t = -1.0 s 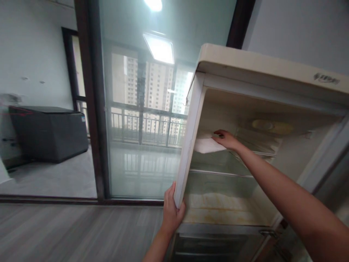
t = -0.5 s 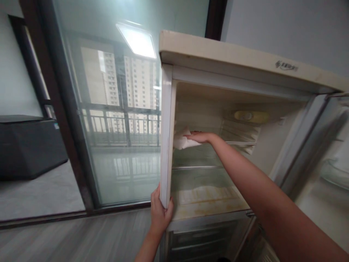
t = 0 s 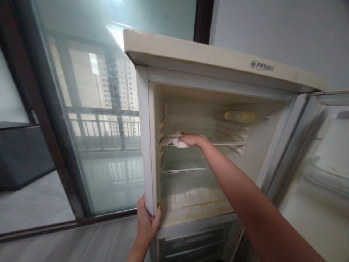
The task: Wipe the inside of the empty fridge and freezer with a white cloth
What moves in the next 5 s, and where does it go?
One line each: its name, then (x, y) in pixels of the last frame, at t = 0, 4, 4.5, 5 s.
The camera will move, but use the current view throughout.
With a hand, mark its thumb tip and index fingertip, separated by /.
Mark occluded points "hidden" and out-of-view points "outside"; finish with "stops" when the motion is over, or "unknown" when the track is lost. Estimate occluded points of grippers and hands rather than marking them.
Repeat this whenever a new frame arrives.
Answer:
white cloth: (175, 140) (227, 126) (230, 129) (233, 132)
right hand: (178, 138)/(178, 140) (223, 130)/(222, 130) unknown

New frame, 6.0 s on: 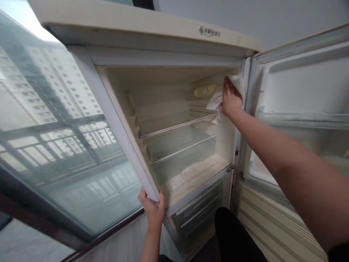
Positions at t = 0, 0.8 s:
white cloth: (225, 95) (219, 100)
right hand: (222, 102)/(223, 83) (211, 104)/(211, 98)

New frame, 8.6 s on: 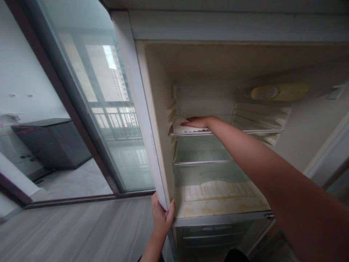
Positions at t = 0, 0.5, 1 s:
white cloth: (185, 127) (206, 126) (227, 125)

